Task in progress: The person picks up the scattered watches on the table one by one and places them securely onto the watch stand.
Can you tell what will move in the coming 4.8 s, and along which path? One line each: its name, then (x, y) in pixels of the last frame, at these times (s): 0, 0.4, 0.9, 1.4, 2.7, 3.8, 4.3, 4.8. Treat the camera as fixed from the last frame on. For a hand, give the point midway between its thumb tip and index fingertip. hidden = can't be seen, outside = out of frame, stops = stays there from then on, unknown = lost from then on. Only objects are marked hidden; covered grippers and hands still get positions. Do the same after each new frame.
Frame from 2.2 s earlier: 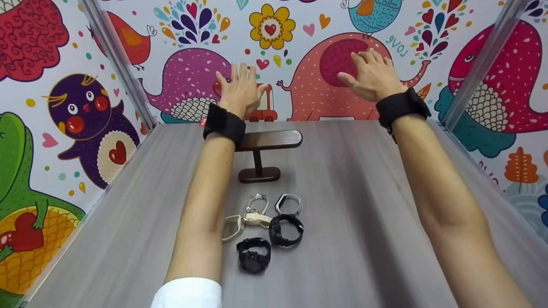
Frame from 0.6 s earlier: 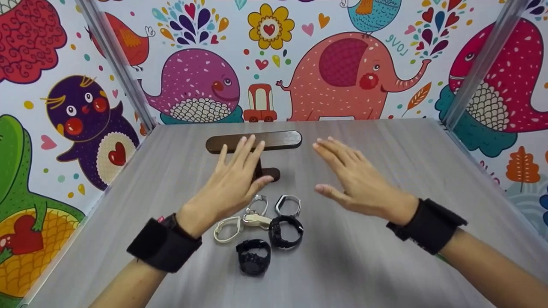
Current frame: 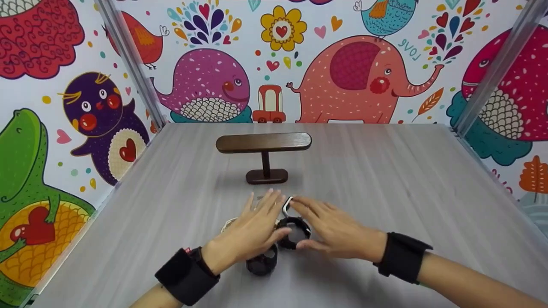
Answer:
black smartwatch with glossy round face: (293, 232) (293, 232) (286, 233) (288, 231) (312, 172) (314, 137) (311, 138) (306, 141)
left hand: (286, 216) (284, 230) (283, 234) (282, 231) (280, 183) (238, 143) stops
right hand: (293, 227) (284, 237) (284, 237) (285, 236) (310, 178) (312, 143) (309, 144) (304, 146)

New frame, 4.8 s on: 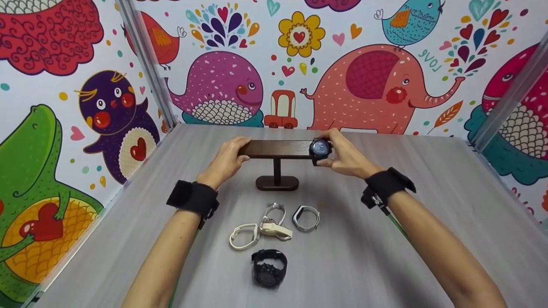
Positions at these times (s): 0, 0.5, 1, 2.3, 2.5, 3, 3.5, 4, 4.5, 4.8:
black smartwatch with glossy round face: (320, 150) (312, 150) (299, 149) (285, 149) stops
left hand: (250, 151) (250, 151) (250, 151) (250, 152) (251, 151) (256, 164) (263, 199) (270, 237) (268, 265) (267, 273)
right hand: (318, 155) (309, 155) (297, 154) (282, 155) (282, 154) (291, 157) (283, 201) (274, 241) (269, 261) (266, 270)

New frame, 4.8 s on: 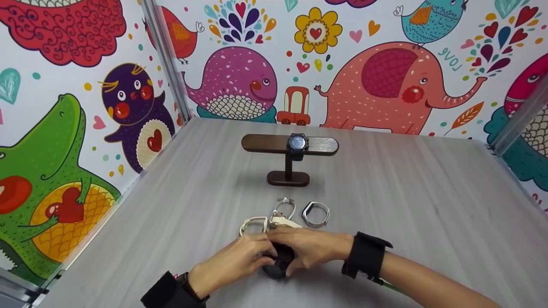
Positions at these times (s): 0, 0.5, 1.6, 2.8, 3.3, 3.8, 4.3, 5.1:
black sports watch: (278, 262) (277, 261) (291, 214) (311, 186) (336, 168) (360, 146) (347, 140) (328, 147)
left hand: (275, 264) (273, 264) (289, 215) (307, 194) (267, 164) (245, 152) (257, 146) (257, 146)
right hand: (274, 262) (278, 269) (287, 221) (309, 190) (332, 172) (356, 150) (343, 144) (325, 152)

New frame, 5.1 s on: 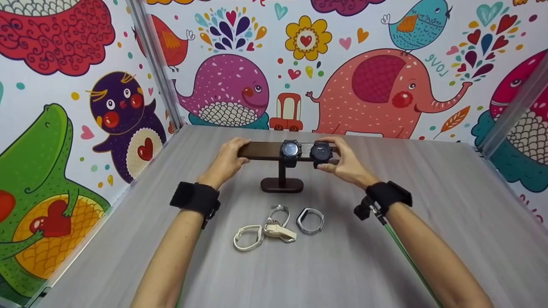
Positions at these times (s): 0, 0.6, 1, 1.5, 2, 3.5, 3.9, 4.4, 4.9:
gray fitness band: (310, 221) (310, 221) (310, 221) (310, 221) (310, 221) (306, 218) (305, 217) (305, 217) (317, 206)
left hand: (249, 153) (250, 153) (250, 153) (249, 154) (268, 169) (300, 231) (297, 236) (298, 235) (295, 214)
right hand: (318, 158) (311, 157) (309, 157) (311, 155) (327, 166) (302, 224) (304, 227) (306, 227) (317, 211)

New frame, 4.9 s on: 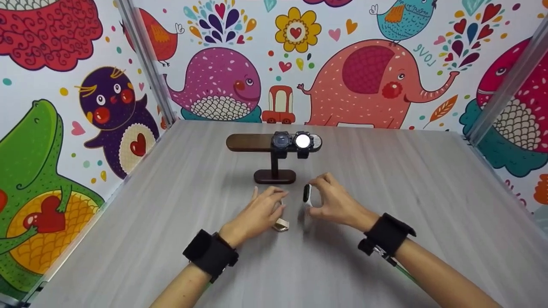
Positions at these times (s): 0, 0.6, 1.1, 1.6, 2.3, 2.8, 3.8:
gray fitness band: (308, 195) (324, 179) (322, 190) (319, 189) (331, 165) (332, 147) (318, 142)
left hand: (287, 203) (307, 191) (321, 191) (317, 189) (286, 174) (254, 154) (246, 144)
right hand: (309, 200) (321, 185) (321, 194) (318, 194) (327, 171) (329, 152) (315, 147)

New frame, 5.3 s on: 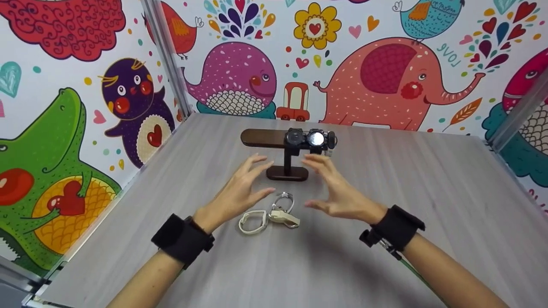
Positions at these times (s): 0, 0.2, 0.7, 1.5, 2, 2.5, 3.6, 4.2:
cream watch with round white dial: (253, 222) (253, 222) (253, 222) (259, 220) (267, 203) (285, 183) (310, 191) (305, 190)
left hand: (273, 181) (270, 194) (265, 222) (261, 227) (266, 209) (286, 188) (312, 197) (308, 196)
right hand: (304, 187) (288, 201) (264, 231) (265, 241) (279, 214) (297, 188) (307, 192) (305, 190)

